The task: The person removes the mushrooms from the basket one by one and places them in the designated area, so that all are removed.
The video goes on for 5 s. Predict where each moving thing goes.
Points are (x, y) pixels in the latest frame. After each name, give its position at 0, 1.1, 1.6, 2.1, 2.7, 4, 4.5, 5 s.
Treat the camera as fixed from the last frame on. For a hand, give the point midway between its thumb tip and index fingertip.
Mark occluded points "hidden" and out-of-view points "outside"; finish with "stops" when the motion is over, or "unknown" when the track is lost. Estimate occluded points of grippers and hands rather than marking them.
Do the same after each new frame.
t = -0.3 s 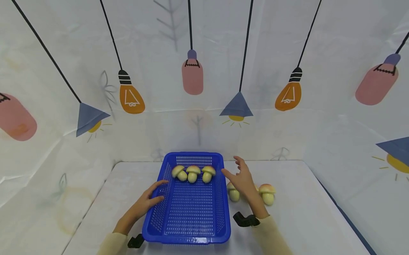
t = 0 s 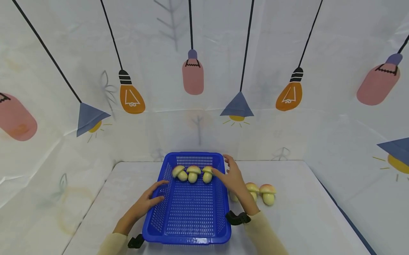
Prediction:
yellow toy mushroom with reddish cap: (208, 174) (206, 172) (201, 180) (195, 189) (192, 194) (192, 194) (189, 190) (189, 186)
right hand: (219, 163) (197, 169) (197, 176) (192, 189) (190, 195) (187, 194) (185, 188) (187, 184)

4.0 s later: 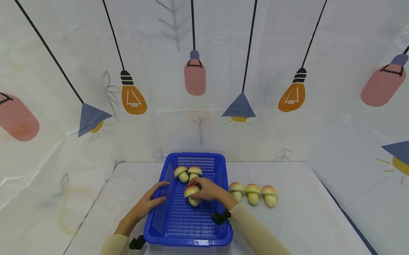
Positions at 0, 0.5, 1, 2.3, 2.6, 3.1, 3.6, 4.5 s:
yellow toy mushroom with reddish cap: (193, 195) (191, 191) (191, 187) (223, 181) (231, 181) (248, 181) (262, 183) (282, 185)
right hand: (189, 195) (187, 190) (189, 185) (225, 178) (233, 180) (251, 180) (266, 182) (288, 185)

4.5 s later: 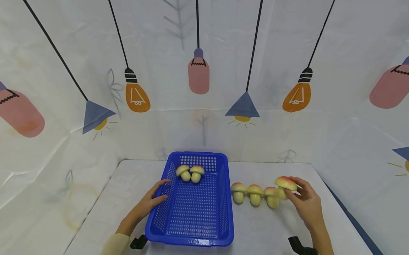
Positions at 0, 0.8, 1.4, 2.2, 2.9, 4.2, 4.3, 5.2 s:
yellow toy mushroom with reddish cap: (285, 187) (293, 192) (294, 199) (292, 201) stops
right hand: (291, 187) (300, 191) (300, 197) (297, 198) (296, 197) (298, 190) (295, 187) (236, 169)

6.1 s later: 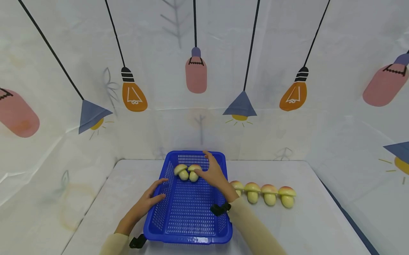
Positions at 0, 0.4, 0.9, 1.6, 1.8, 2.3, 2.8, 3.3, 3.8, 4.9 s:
yellow toy mushroom with reddish cap: (194, 173) (194, 173) (194, 173) (193, 173) (193, 172) (193, 172) (196, 168) (198, 165) (199, 165) (225, 164)
right hand: (199, 161) (195, 163) (193, 167) (194, 170) (194, 170) (193, 170) (196, 164) (198, 162) (200, 161) (228, 161)

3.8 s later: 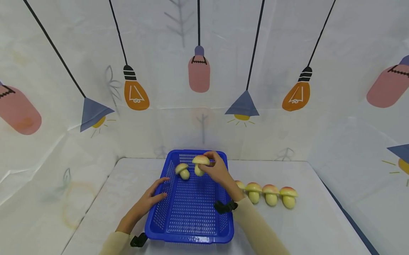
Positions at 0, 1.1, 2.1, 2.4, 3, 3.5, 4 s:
yellow toy mushroom with reddish cap: (201, 164) (227, 164) (254, 167) (260, 169) (278, 171) (293, 174) (304, 177)
right hand: (201, 161) (230, 161) (257, 165) (264, 167) (283, 168) (300, 172) (310, 176)

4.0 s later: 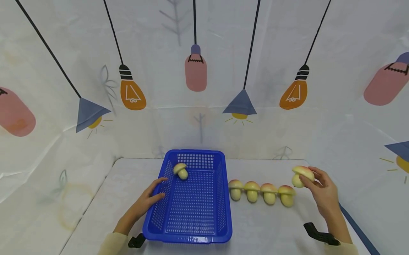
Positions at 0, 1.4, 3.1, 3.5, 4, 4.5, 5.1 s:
yellow toy mushroom with reddish cap: (302, 176) (315, 186) (306, 199) stops
right hand: (308, 174) (320, 185) (311, 196) (312, 196) (312, 196) (313, 196) (325, 190)

